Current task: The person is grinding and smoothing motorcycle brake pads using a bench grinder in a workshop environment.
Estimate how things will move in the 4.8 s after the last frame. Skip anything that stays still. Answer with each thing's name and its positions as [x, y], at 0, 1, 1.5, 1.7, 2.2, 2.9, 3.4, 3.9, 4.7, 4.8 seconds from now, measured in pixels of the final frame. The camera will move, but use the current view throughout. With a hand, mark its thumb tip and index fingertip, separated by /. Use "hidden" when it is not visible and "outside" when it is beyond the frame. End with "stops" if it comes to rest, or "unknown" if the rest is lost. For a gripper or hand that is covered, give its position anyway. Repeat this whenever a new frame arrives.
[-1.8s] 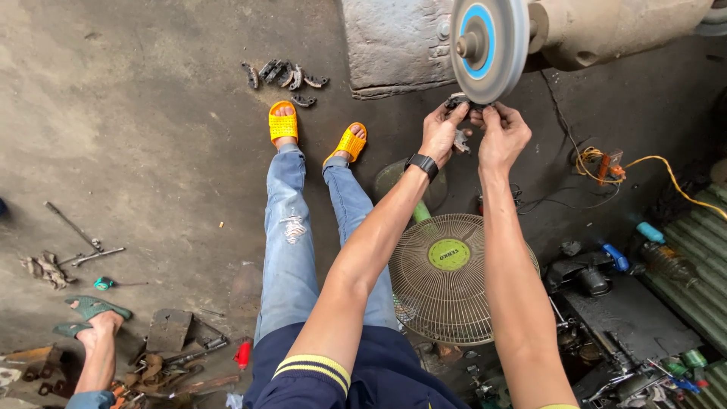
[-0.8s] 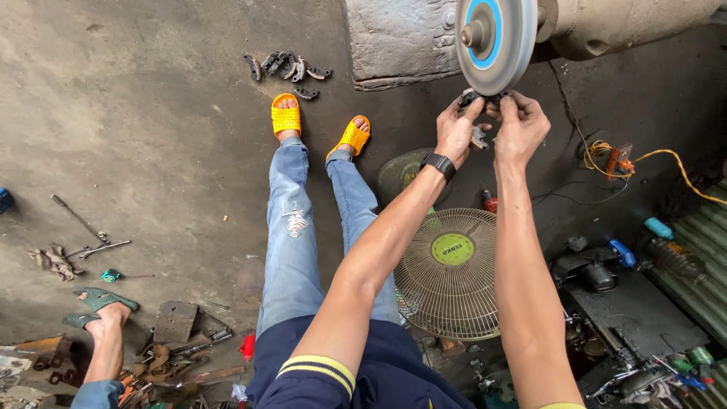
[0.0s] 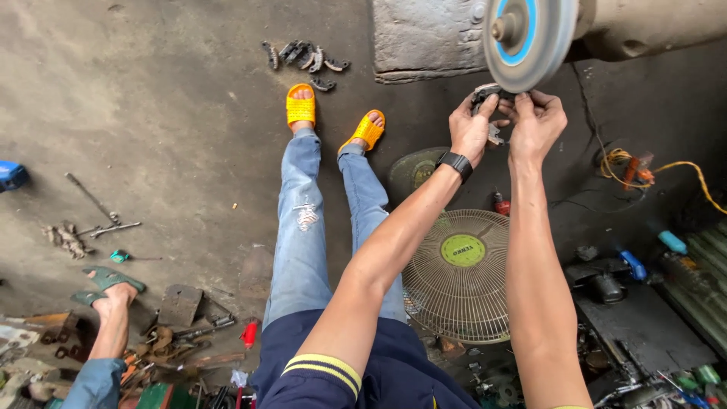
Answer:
curved dark brake shoe: [493, 92] [487, 96] [511, 96] [509, 96] [460, 103] [457, 173] [483, 119] [490, 89] [512, 94] [515, 95]
curved dark brake shoe: [494, 134] [470, 141] [496, 137] [497, 140] [451, 143] [445, 132] [442, 125] hidden hidden hidden
left hand: [495, 96]/[489, 91] [484, 101]/[480, 96] [508, 97]/[506, 95] [506, 97]/[505, 96] [457, 111]/[450, 101] [429, 134]/[423, 141] [463, 121]/[459, 117] [471, 89]/[466, 86] [486, 92]/[485, 90] [487, 94]/[486, 91]
right hand: [523, 94]/[529, 91] [505, 111]/[508, 108] [532, 103]/[537, 101] [531, 100]/[536, 99] [483, 118]/[489, 109] [468, 170]/[452, 177] [481, 123]/[480, 120] [487, 87]/[487, 88] [506, 91]/[507, 88] [509, 91]/[508, 89]

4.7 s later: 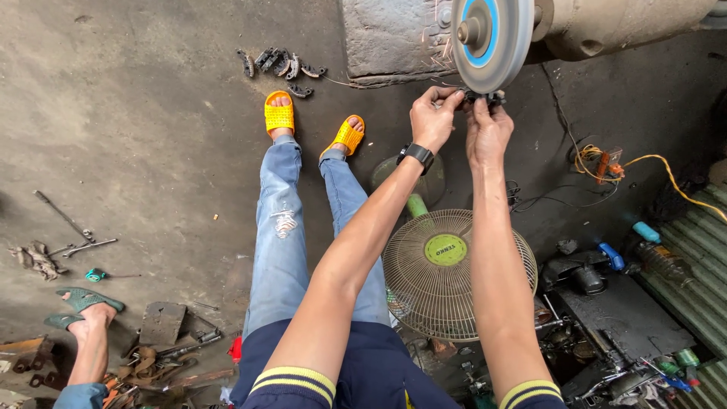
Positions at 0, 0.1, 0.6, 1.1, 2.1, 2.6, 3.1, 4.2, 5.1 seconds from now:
curved dark brake shoe: [483, 97] [486, 97] [460, 95] [458, 97] [460, 102] [477, 95] [477, 93] [471, 92] [479, 95]
curved dark brake shoe: hidden hidden hidden hidden [447, 141] [459, 135] [460, 135] hidden hidden
left hand: [458, 96]/[457, 94] [460, 97]/[459, 95] [445, 104]/[442, 102] [443, 114]/[437, 112] [459, 103]/[453, 100] [474, 95]/[470, 95] [475, 94]/[471, 93] stops
right hand: [478, 94]/[478, 91] [480, 94]/[480, 92] [464, 94]/[461, 96] [458, 99]/[457, 101] [482, 111]/[482, 109] [493, 101]/[498, 100] [493, 100]/[499, 98] [487, 102]/[492, 100] [494, 104]/[498, 104]

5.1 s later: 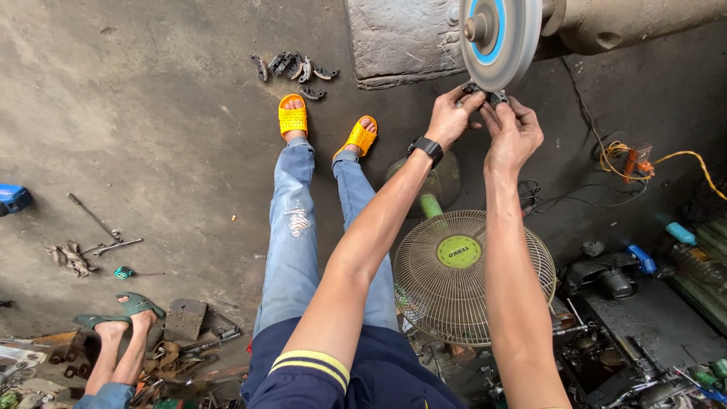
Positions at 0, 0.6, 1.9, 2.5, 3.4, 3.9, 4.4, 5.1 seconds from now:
curved dark brake shoe: [485, 93] [487, 91] [483, 92] [491, 92] [325, 150] [250, 119] [250, 112] [250, 103]
curved dark brake shoe: hidden [468, 133] hidden hidden [307, 153] [226, 135] [237, 108] [237, 108]
curved dark brake shoe: [326, 74] [326, 74] [326, 74] [326, 74] [326, 74] [326, 74] [335, 102] [349, 146]
curved dark brake shoe: [314, 93] [314, 93] [314, 93] [314, 93] [314, 93] [314, 93] [310, 90] [344, 123]
curved dark brake shoe: [261, 67] [261, 67] [261, 67] [261, 67] [261, 67] [261, 67] [261, 67] [304, 122]
left hand: [484, 92]/[481, 89] [483, 92]/[478, 88] [478, 92]/[476, 89] [485, 92]/[478, 88] [325, 142]/[321, 140] [250, 125]/[248, 120] [268, 85]/[252, 73] [307, 125]/[303, 128]
right hand: [500, 103]/[505, 102] [503, 96]/[509, 94] [501, 96]/[510, 94] [509, 93]/[520, 92] [364, 164]/[370, 161] [326, 86]/[324, 66] [318, 99]/[317, 87] [338, 129]/[342, 126]

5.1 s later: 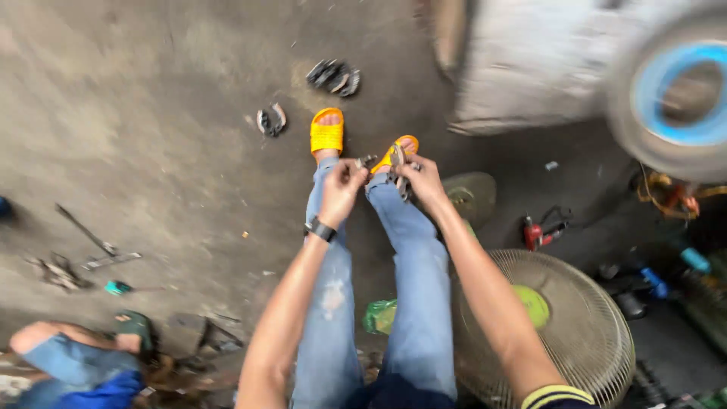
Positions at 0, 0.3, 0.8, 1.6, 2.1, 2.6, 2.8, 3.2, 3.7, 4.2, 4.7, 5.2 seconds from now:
curved dark brake shoe: [403, 187] [503, 252] [525, 263] [597, 178] [594, 157] [614, 160] [620, 161] [629, 165] [599, 150] [626, 160] [601, 152] [621, 159]
curved dark brake shoe: [400, 161] [480, 203] [533, 95] stops
curved dark brake shoe: [361, 165] [460, 181] [509, 65] [517, 79] stops
left hand: [365, 169]/[358, 168] [490, 185]/[475, 184] [498, 107]/[513, 62] [576, 175]/[564, 158] [589, 153]/[577, 143] [604, 154]/[601, 147] [606, 156]/[604, 150] [615, 159]/[611, 150] [592, 150]/[588, 141] [615, 156]/[610, 146] [596, 150]/[592, 140] [607, 153]/[603, 139]
right hand: [394, 168]/[397, 163] [493, 245]/[499, 214] [510, 264]/[514, 256] [629, 200]/[632, 186] [632, 175]/[629, 165] [652, 181]/[654, 173] [659, 182]/[659, 176] [666, 187]/[669, 181] [632, 169]/[635, 162] [664, 183]/[665, 177] [633, 171]/[636, 167] [657, 185]/[659, 177]

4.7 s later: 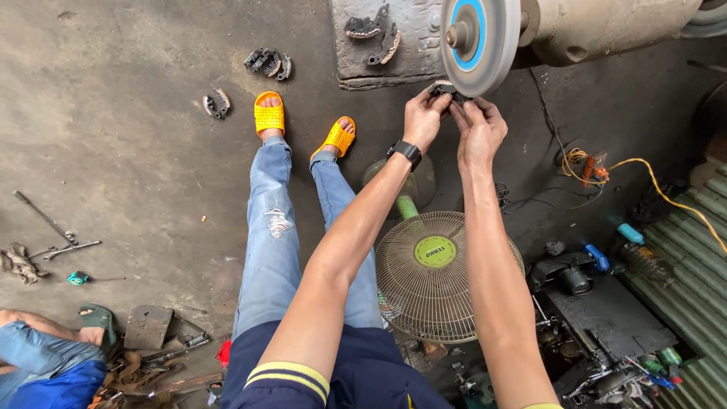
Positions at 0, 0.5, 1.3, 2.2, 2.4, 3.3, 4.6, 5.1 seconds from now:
curved dark brake shoe: [450, 92] [462, 96] [465, 97] [454, 95] [466, 96] [461, 93] [432, 124] [447, 87]
left hand: [451, 93]/[449, 86] [461, 96]/[459, 86] [465, 97]/[463, 90] [456, 98]/[450, 89] [464, 97]/[458, 89] [462, 94]/[455, 85] [416, 124]/[412, 111] [431, 90]/[428, 89]
right hand: [467, 102]/[470, 100] [475, 107]/[479, 102] [480, 106]/[482, 103] [474, 100]/[483, 96] [484, 99]/[491, 96] [483, 96]/[493, 94] [428, 127]/[431, 118] [447, 87]/[450, 83]

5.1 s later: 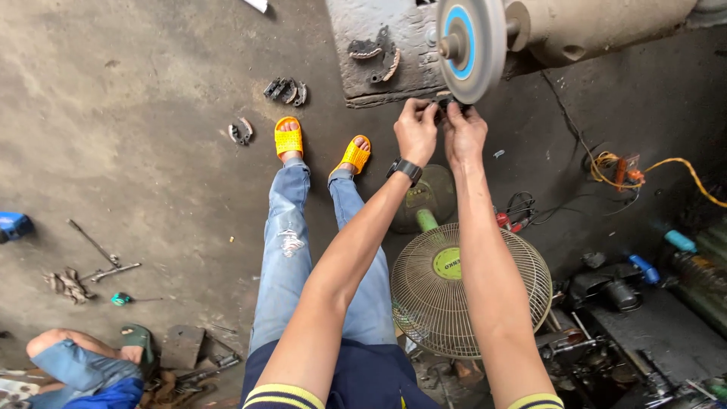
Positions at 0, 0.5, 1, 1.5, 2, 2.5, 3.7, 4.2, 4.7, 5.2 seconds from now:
curved dark brake shoe: [450, 101] [464, 104] [468, 106] [472, 108] [472, 109] [455, 109] [396, 136] [288, 153] [368, 148] [415, 125]
curved dark brake shoe: [389, 65] [389, 65] [389, 65] [389, 65] [389, 65] [389, 65] [389, 65] [393, 53] [430, 144] [456, 112]
left hand: [433, 105]/[430, 104] [445, 104]/[444, 103] [446, 105]/[446, 109] [451, 106]/[449, 110] [451, 107]/[451, 110] [440, 115]/[440, 115] [406, 137]/[389, 126] [298, 153]/[294, 152] [390, 146]/[384, 128] [439, 119]/[433, 113]
right hand: [451, 101]/[454, 97] [460, 102]/[466, 96] [465, 107]/[468, 100] [468, 107]/[471, 103] [469, 107]/[470, 104] [458, 105]/[458, 105] [397, 146]/[397, 136] [380, 62]/[393, 64] [421, 145]/[430, 133] [451, 116]/[455, 111]

